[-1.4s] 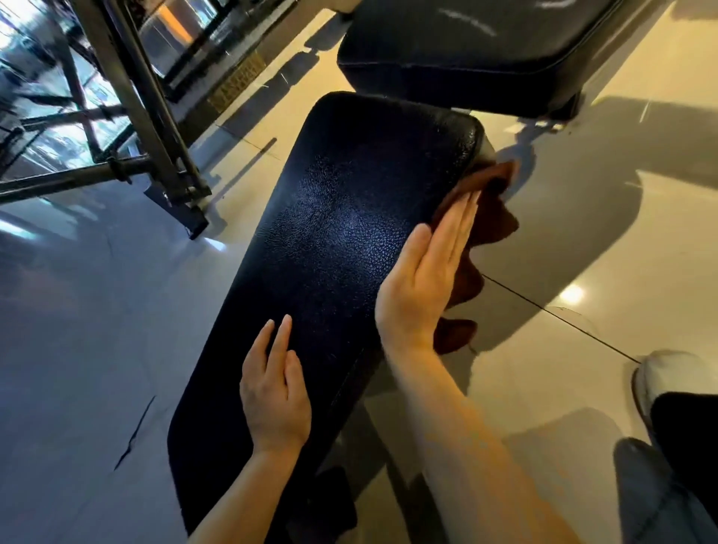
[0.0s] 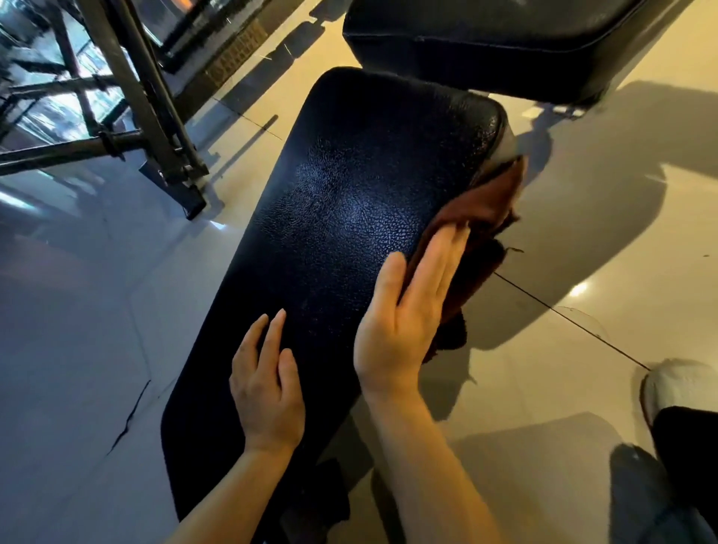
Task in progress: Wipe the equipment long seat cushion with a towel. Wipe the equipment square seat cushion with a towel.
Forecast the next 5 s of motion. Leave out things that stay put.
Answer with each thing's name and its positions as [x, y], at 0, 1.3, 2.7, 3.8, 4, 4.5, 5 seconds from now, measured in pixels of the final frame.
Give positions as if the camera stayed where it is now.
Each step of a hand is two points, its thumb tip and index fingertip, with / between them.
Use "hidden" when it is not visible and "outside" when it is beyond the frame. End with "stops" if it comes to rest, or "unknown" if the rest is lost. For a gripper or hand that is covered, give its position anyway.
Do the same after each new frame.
reddish-brown towel: [471, 236] [344, 246] [400, 472] [649, 67] [594, 18] outside outside
left hand: [282, 348]/[276, 311] [274, 353]/[274, 333] [396, 475]/[367, 449] [538, 95]/[522, 64] [483, 10]/[469, 6] outside outside
right hand: [400, 260]/[456, 227] [318, 328]/[333, 272] [350, 366]/[346, 374] outside outside outside outside

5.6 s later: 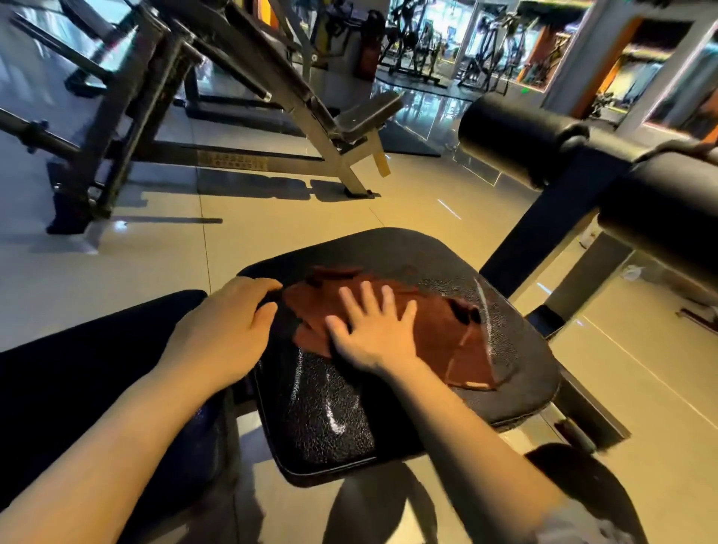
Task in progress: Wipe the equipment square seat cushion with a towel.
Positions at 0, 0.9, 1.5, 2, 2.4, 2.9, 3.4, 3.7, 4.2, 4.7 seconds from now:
reddish-brown towel: [393, 323] [434, 281] [464, 319] [477, 386] [443, 306] [448, 308] [366, 331] [464, 307] [348, 372] [432, 301]
left hand: [271, 295]/[280, 273] [315, 335]/[316, 304] [313, 332]/[305, 303] [315, 337]/[307, 310] [315, 335]/[311, 309] [301, 332]/[298, 304] [272, 321]/[266, 300] [289, 315]/[284, 299] [255, 301]/[249, 280] [258, 369]/[245, 316]
right hand: [329, 316]/[342, 286] [424, 274]/[431, 253] [452, 322]/[446, 296] [504, 384]/[471, 337] [444, 287]/[446, 263] [392, 303]/[398, 278] [341, 333]/[352, 298] [447, 306]/[461, 285] [267, 388]/[268, 340] [415, 297]/[431, 276]

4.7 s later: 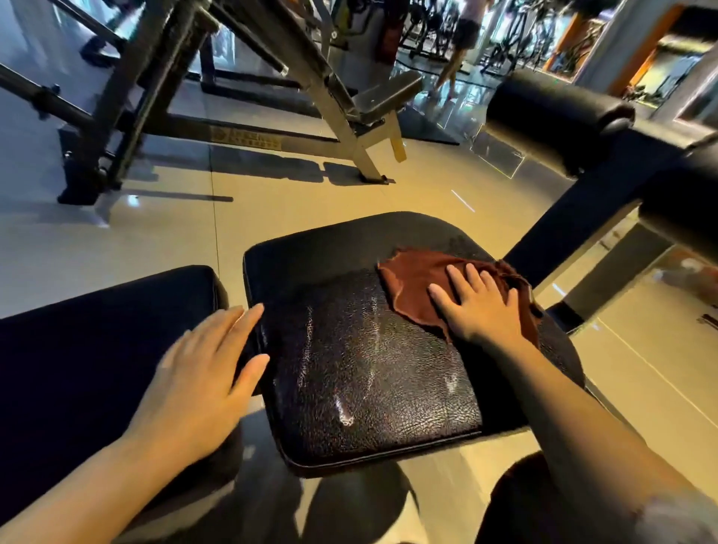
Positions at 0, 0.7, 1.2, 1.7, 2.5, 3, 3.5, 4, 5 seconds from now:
reddish-brown towel: [449, 292] [350, 272] [484, 287] [322, 396] [328, 315] [340, 375] [342, 383] [344, 390] [377, 336]
left hand: [262, 352]/[252, 294] [291, 326]/[282, 287] [306, 323]/[295, 291] [226, 339]/[231, 307] [229, 367]/[235, 326] [229, 364]/[235, 323] [233, 362]/[238, 329] [233, 362]/[240, 330] [241, 365]/[253, 320]
right hand: [431, 286]/[448, 265] [328, 267]/[348, 242] [457, 281]/[472, 263] [261, 405]/[273, 347] [295, 301]/[305, 272] [285, 368]/[289, 334] [274, 377]/[284, 344] [281, 417]/[288, 385] [342, 314]/[363, 285]

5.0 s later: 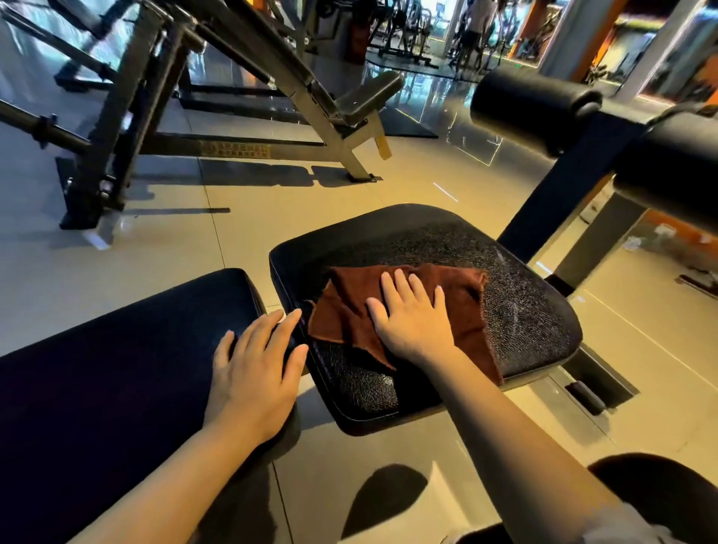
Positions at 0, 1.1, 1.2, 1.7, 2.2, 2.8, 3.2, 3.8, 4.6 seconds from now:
reddish-brown towel: [402, 314] [447, 284] [454, 310] [477, 292] [466, 264] [479, 338] [477, 275] [443, 336] [447, 352]
left hand: [299, 345]/[295, 310] [379, 337]/[382, 308] [381, 338]/[382, 310] [416, 339]/[412, 312] [402, 332]/[397, 309] [405, 338]/[403, 320] [404, 331]/[402, 313] [391, 335]/[391, 321] [370, 303]/[377, 303]
right hand: [370, 297]/[383, 271] [435, 267]/[445, 251] [435, 291]/[446, 269] [466, 268]/[473, 246] [449, 253]/[464, 242] [470, 320]/[471, 301] [461, 254]/[468, 238] [426, 324]/[415, 308] [507, 295]/[494, 288]

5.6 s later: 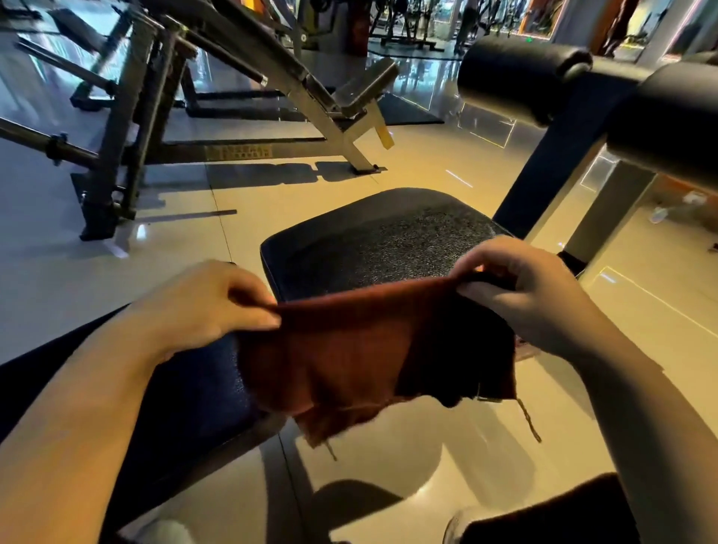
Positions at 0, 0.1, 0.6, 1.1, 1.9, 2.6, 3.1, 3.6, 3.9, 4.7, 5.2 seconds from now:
reddish-brown towel: [376, 350] [363, 333] [362, 315] [382, 340] [391, 328] [395, 330] [430, 325] [473, 256] [485, 283] [470, 296] [388, 321]
left hand: [279, 313]/[283, 313] [267, 280]/[271, 269] [367, 281]/[361, 253] [377, 340]/[374, 316] [422, 314]/[426, 284] [429, 309]/[424, 283] [457, 328]/[456, 296] [499, 243]/[495, 223] [511, 286]/[516, 264] [494, 284]/[489, 250] [407, 304]/[394, 268]
right hand: [457, 280]/[447, 275] [442, 263]/[431, 254] [447, 287]/[447, 277] [482, 265]/[472, 251] [528, 251]/[521, 245] [535, 249]/[519, 251] [564, 247]/[542, 248] [571, 245]/[556, 239] [580, 247]/[564, 237] [501, 258]/[492, 255] [421, 317]/[410, 285]

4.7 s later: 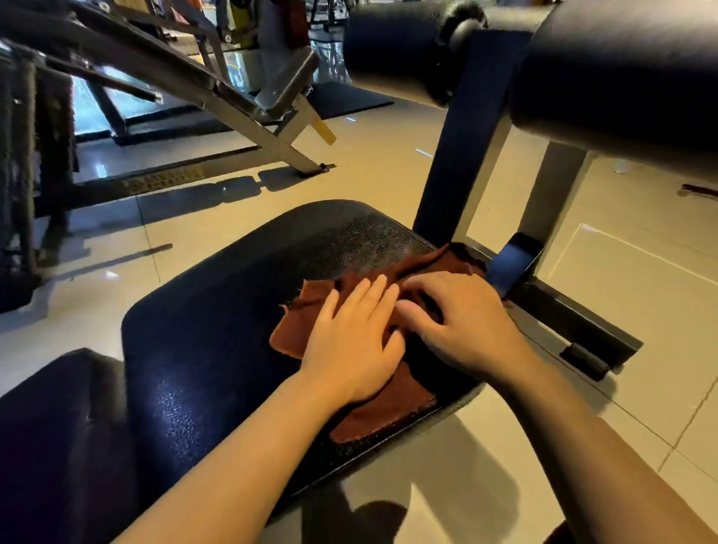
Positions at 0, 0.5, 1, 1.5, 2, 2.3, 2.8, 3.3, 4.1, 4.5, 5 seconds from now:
reddish-brown towel: [376, 342] [242, 422] [242, 417] [244, 427] [270, 412] [198, 373] [241, 433] [361, 310] [303, 361] [352, 336] [297, 351]
left hand: [399, 324]/[395, 276] [246, 409]/[262, 333] [166, 462]/[183, 408] [160, 534]/[203, 492] [162, 387]/[150, 391] [30, 338]/[11, 328] outside/[160, 537] [142, 432]/[143, 384] [149, 402]/[158, 359] [142, 385]/[144, 343] [100, 452]/[98, 419]
right hand: [394, 296]/[395, 285] [290, 405]/[279, 357] [313, 348]/[310, 342] [411, 360]/[386, 365] [351, 303]/[341, 304] [339, 261]/[332, 240] [369, 375]/[372, 347] [282, 326]/[299, 283] [198, 394]/[223, 328] [258, 342]/[275, 299] [194, 352]/[217, 312]

